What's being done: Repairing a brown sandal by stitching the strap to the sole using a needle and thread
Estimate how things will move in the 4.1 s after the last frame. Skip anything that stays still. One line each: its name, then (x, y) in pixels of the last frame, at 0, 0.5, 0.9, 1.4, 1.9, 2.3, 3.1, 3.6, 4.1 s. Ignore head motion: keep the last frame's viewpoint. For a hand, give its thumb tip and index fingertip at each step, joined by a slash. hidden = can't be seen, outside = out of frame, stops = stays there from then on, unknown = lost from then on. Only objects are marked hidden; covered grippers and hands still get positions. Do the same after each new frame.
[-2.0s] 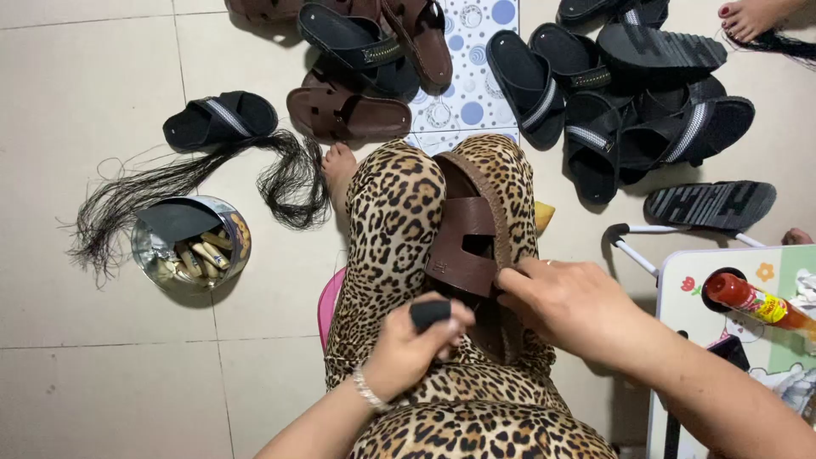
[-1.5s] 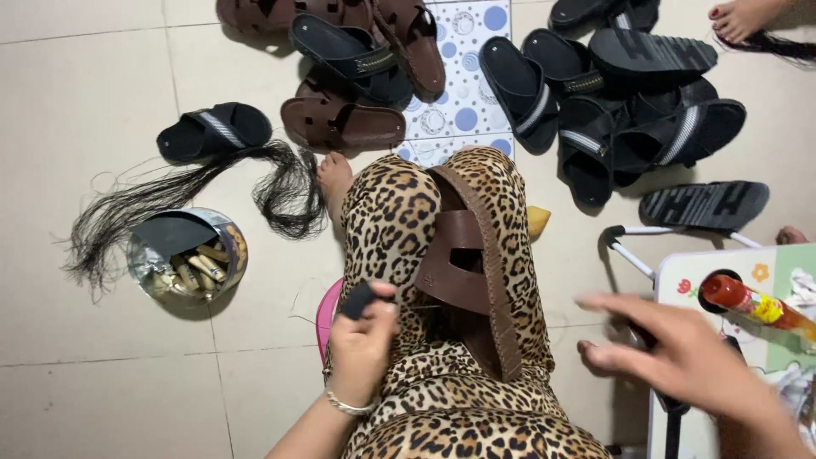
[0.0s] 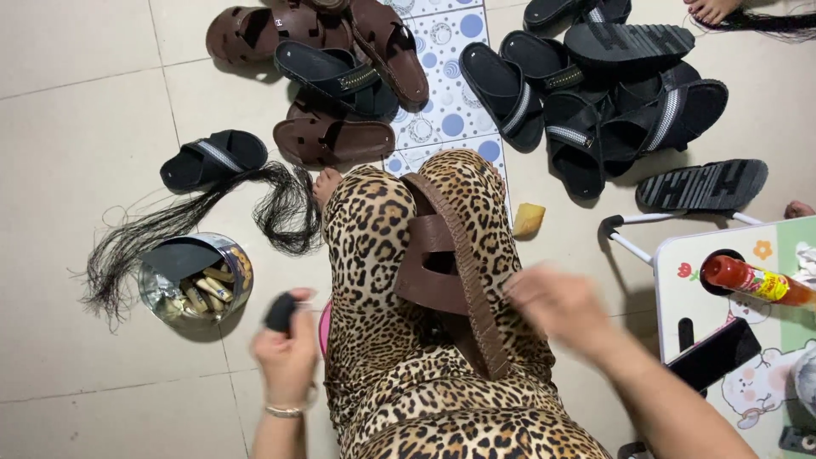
brown sandal: (451, 273) (451, 273) (451, 273) (451, 273) (451, 273) (451, 273) (451, 273) (451, 273) (472, 256)
stitching awl needle: hidden hidden hidden hidden hidden (651, 309) (550, 299) (622, 254) (506, 292)
red chili sauce bottle: (757, 282) (757, 282) (785, 295) outside outside (792, 274) stops
left hand: (299, 310)/(303, 294) (254, 317)/(238, 304) (303, 314)/(294, 300) (336, 312)/(333, 300) (367, 337)/(364, 318) (465, 413)/(475, 395) (416, 397)/(414, 402) (320, 316)/(315, 292) (494, 321)/(454, 237)
right hand: (553, 308)/(536, 268) outside (795, 291)/(797, 303) (778, 289)/outside (783, 295)/outside (662, 273)/(674, 249) (540, 255)/(534, 283) (591, 218)/(613, 182) (559, 309)/(515, 285)

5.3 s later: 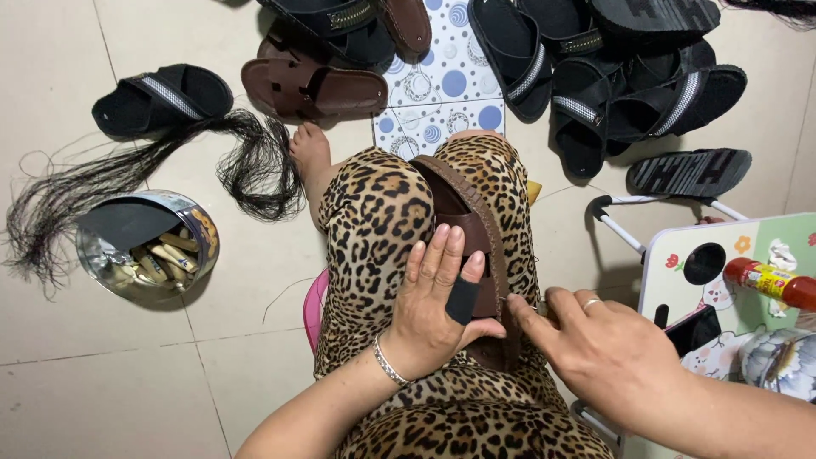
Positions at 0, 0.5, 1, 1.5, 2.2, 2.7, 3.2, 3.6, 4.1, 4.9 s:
brown sandal: (474, 255) (469, 274) (465, 277) (459, 279) (466, 255) (472, 261) (480, 281) (480, 281) (480, 281) (470, 264)
stitching awl needle: (515, 302) (503, 310) (500, 307) (580, 329) (541, 270) (547, 293) (555, 320) (563, 346) (636, 254) hidden
black stitching thread strand: (283, 296) (283, 296) (283, 316) (285, 318) (455, 266) (563, 234) (425, 278) (272, 327) hidden hidden
left hand: (510, 326)/(479, 251) (470, 334)/(440, 300) (452, 334)/(451, 326) (438, 343)/(429, 356) (505, 242)/(502, 250) (486, 267)/(479, 270) (384, 387)/(386, 383) (169, 311)/(189, 330) (258, 263)/(230, 252) (472, 329)/(444, 281)
right hand: (567, 334)/(521, 291) (522, 313)/(511, 301) (517, 318)/(521, 309) (642, 357)/(603, 322) (544, 277)/(533, 267) (620, 213)/(614, 217) (677, 257)/(677, 231) (573, 367)/(567, 378) (626, 248)/(629, 203) (521, 323)/(519, 306)

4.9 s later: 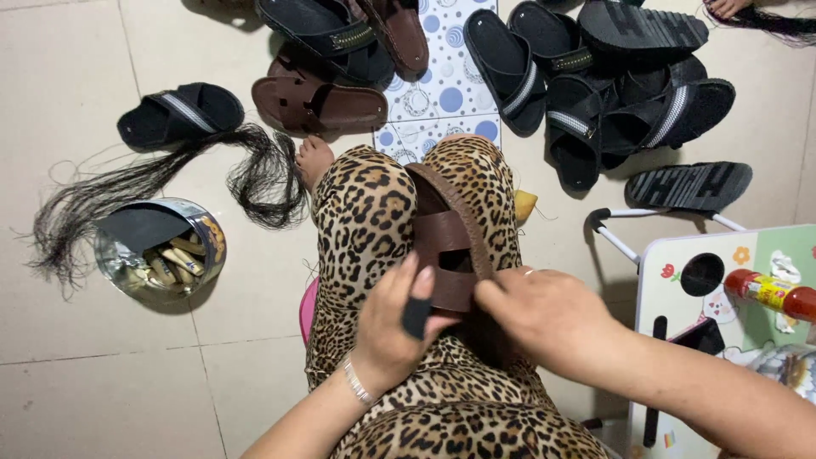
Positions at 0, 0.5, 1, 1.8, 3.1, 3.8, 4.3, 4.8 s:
brown sandal: (453, 255) (447, 262) (456, 268) (456, 268) (456, 268) (471, 258) (460, 271) (442, 272)
stitching awl needle: hidden hidden hidden hidden (521, 287) (500, 289) hidden hidden
black stitching thread strand: hidden hidden (427, 323) hidden hidden hidden hidden (295, 260)
left hand: (456, 317)/(427, 269) (444, 313)/(441, 303) (406, 337)/(410, 308) (347, 309)/(348, 293) (383, 301)/(316, 244) (499, 307)/(465, 240) (392, 336)/(392, 335) (450, 323)/(443, 291)
right hand: (505, 314)/(501, 295) (495, 290)/(494, 283) (535, 348)/(547, 365) (736, 233)/(745, 220) (542, 303)/(502, 276) (539, 303)/(505, 265) (497, 296)/(509, 288) (482, 295)/(477, 279)

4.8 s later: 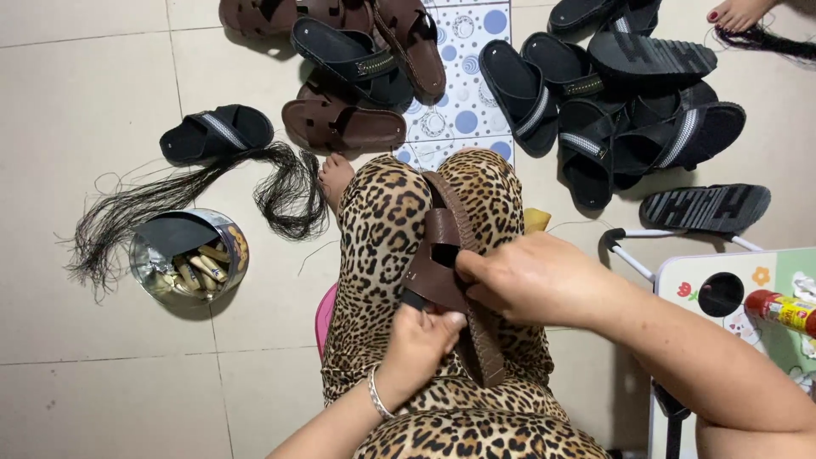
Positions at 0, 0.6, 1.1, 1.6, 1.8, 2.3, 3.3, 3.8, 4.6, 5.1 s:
brown sandal: (453, 270) (459, 271) (461, 271) (463, 263) (463, 263) (463, 263) (496, 298) (482, 306) (488, 258) (480, 255)
stitching awl needle: hidden (573, 293) (499, 304) hidden hidden hidden (578, 303) (560, 308) (524, 298) (542, 299)
black stitching thread strand: (312, 255) hidden hidden hidden hidden hidden hidden hidden (345, 237) (345, 237)
left hand: (460, 321)/(454, 290) (387, 312)/(389, 317) (417, 323)/(408, 299) (266, 260)/(289, 277) (229, 237)/(273, 257) (197, 236)/(220, 253) (276, 314)/(274, 308) (277, 313)/(274, 306) (506, 322)/(481, 248) (502, 327)/(474, 262)
right hand: (492, 292)/(487, 276) (561, 321)/(539, 295) (526, 285)/(510, 272) (790, 234)/(782, 228) (533, 317)/(517, 285) (533, 243)/(533, 275) (554, 330)/(516, 281) (537, 339)/(507, 291) (561, 326)/(515, 291) (525, 317)/(525, 301)

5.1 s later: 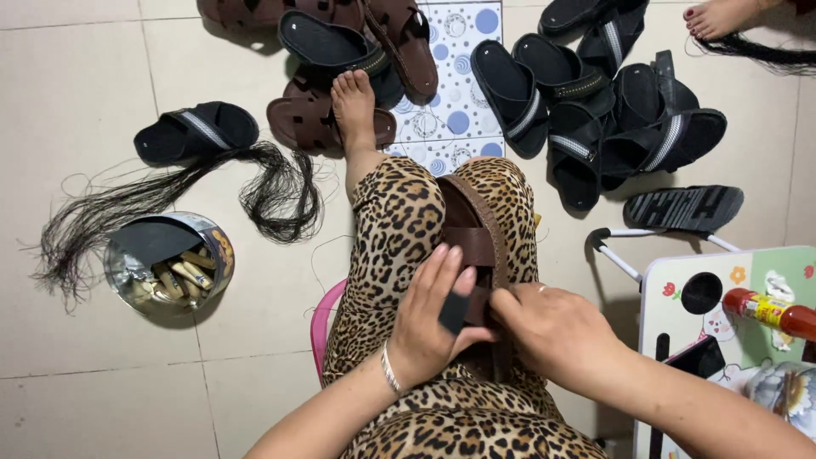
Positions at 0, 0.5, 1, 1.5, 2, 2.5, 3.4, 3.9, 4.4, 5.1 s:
brown sandal: (474, 265) (463, 268) (464, 273) (456, 272) stops
stitching awl needle: (529, 304) (547, 304) (565, 305) (495, 300) (609, 328) (559, 292) (589, 271) hidden hidden (514, 327)
black stitching thread strand: (329, 245) (326, 246) (323, 247) (317, 254) (361, 274) (406, 294) (270, 291) (295, 288) hidden hidden
left hand: (490, 332)/(463, 268) (452, 339)/(458, 333) (443, 320)/(443, 312) (444, 319)/(447, 309) (416, 319)/(419, 318) (371, 298)/(375, 286) (338, 285)/(326, 271) (410, 312)/(417, 291) (410, 330)/(402, 338) (444, 396)/(459, 366)
right hand: (513, 321)/(513, 305) (511, 308)/(510, 297) (593, 327)/(589, 307) (539, 315)/(522, 305) (623, 332)/(616, 304) (567, 303)/(557, 287) (492, 232)/(501, 221) (594, 312)/(583, 304) (739, 245)/(745, 209) (516, 337)/(506, 333)

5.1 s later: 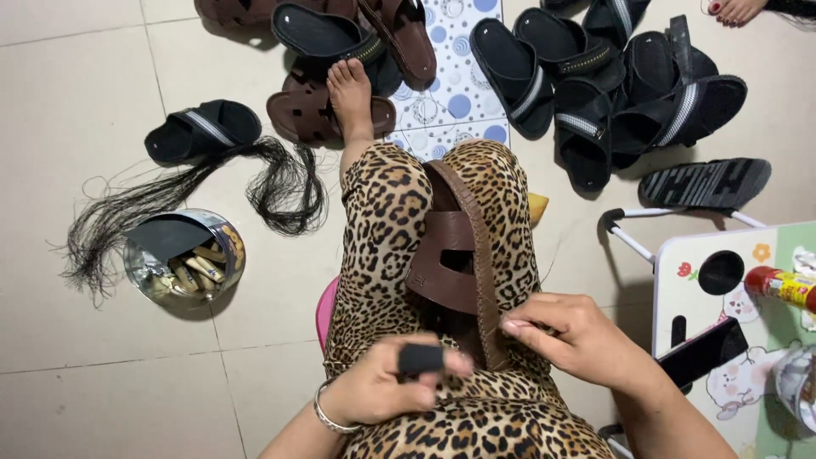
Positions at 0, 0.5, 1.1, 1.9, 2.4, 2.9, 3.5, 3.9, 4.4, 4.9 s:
brown sandal: (454, 261) (454, 261) (466, 259) (464, 261) (464, 267) (462, 277) (479, 248) (492, 252) (483, 273) (471, 293)
stitching awl needle: (513, 321) (508, 309) (502, 296) (489, 286) (557, 308) (632, 331) (554, 262) (558, 262) (585, 278) hidden
black stitching thread strand: hidden hidden (557, 241) (557, 241) hidden hidden hidden hidden (556, 260) hidden
left hand: (437, 389)/(454, 359) (427, 369)/(401, 384) (484, 330)/(454, 250) (480, 317)/(445, 260) (454, 323)/(453, 312) (444, 328)/(434, 335) (493, 245)/(502, 247) (515, 234)/(517, 234) (440, 336)/(426, 287) (316, 315)/(338, 323)
right hand: (514, 331)/(505, 328) (549, 250)/(548, 289) (537, 320)/(498, 291) (497, 297)/(505, 290) (513, 296)/(520, 289) (604, 340)/(576, 294) (564, 284)/(554, 273) (553, 258)/(553, 280) (602, 245)/(595, 238) (555, 310)/(544, 267)

